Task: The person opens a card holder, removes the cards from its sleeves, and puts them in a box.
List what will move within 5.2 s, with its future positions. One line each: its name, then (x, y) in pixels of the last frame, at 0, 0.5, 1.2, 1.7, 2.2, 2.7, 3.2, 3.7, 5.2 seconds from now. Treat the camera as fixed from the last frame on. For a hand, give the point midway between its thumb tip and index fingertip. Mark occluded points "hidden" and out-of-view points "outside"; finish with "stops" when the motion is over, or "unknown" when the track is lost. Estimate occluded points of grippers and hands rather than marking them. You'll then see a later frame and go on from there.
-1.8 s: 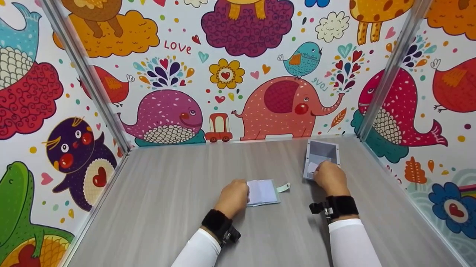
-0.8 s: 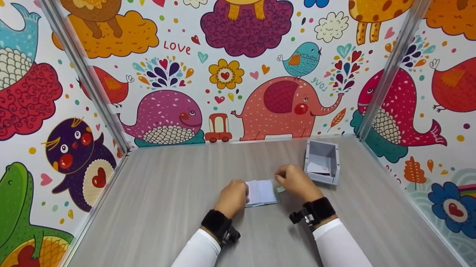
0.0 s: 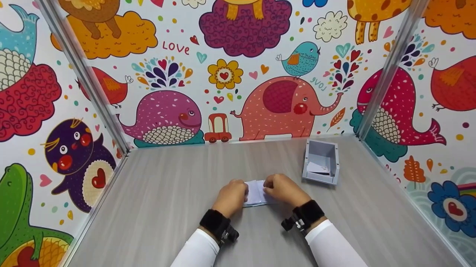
white printed card: hidden hidden hidden (251, 194) (249, 193) (250, 193) (253, 191) (254, 191) (271, 178)
right hand: (264, 193) (263, 193) (260, 197) (270, 189) (271, 190) (264, 190) (261, 192) (260, 192) (275, 180)

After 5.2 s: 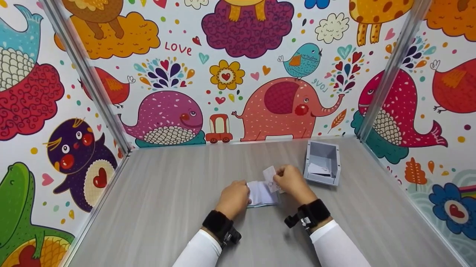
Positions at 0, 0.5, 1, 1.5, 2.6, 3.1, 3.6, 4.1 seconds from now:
white printed card: (272, 179) (304, 160) (317, 160) (314, 169) (313, 169) (316, 170) stops
right hand: (276, 181) (309, 161) (323, 167) (319, 176) (314, 179) (295, 171) (267, 188) (264, 194)

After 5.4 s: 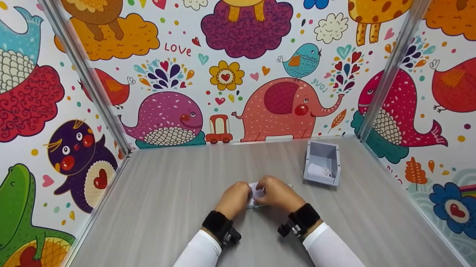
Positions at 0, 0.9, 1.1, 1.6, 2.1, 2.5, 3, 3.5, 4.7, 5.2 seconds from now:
white printed card: hidden (253, 195) (253, 195) (253, 195) (252, 194) (255, 193) (256, 192) (257, 191) (282, 173) (310, 159)
right hand: (257, 200) (269, 186) (272, 186) (274, 188) (265, 188) (262, 193) (262, 193) (263, 191) (286, 175) (315, 163)

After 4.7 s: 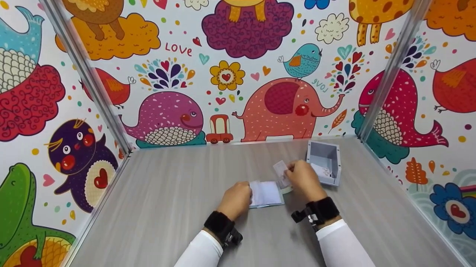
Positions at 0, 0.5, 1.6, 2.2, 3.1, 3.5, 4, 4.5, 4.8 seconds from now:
white printed card: (283, 173) (311, 159) (315, 170) (315, 169) (318, 170) stops
right hand: (286, 175) (315, 163) (318, 176) (319, 179) (307, 170) (287, 177) (271, 189) (269, 193) (269, 193)

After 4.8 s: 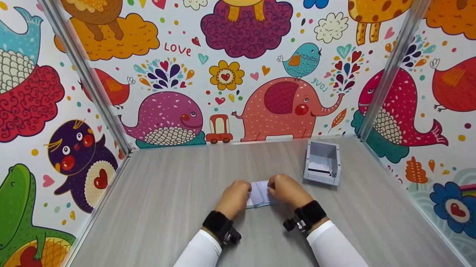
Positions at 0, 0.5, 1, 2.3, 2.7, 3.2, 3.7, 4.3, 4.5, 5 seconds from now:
right hand: (269, 193) (259, 198) (263, 199) (262, 191) (261, 193) stops

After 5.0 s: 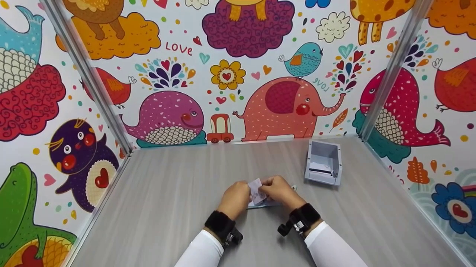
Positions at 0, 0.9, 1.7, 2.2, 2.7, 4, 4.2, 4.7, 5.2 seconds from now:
white printed card: (257, 191) (284, 171) (322, 159) (316, 168) (315, 170) (321, 167) stops
right hand: (259, 193) (288, 172) (329, 163) (321, 173) (319, 179) (273, 186) (271, 188) (260, 200) (267, 193)

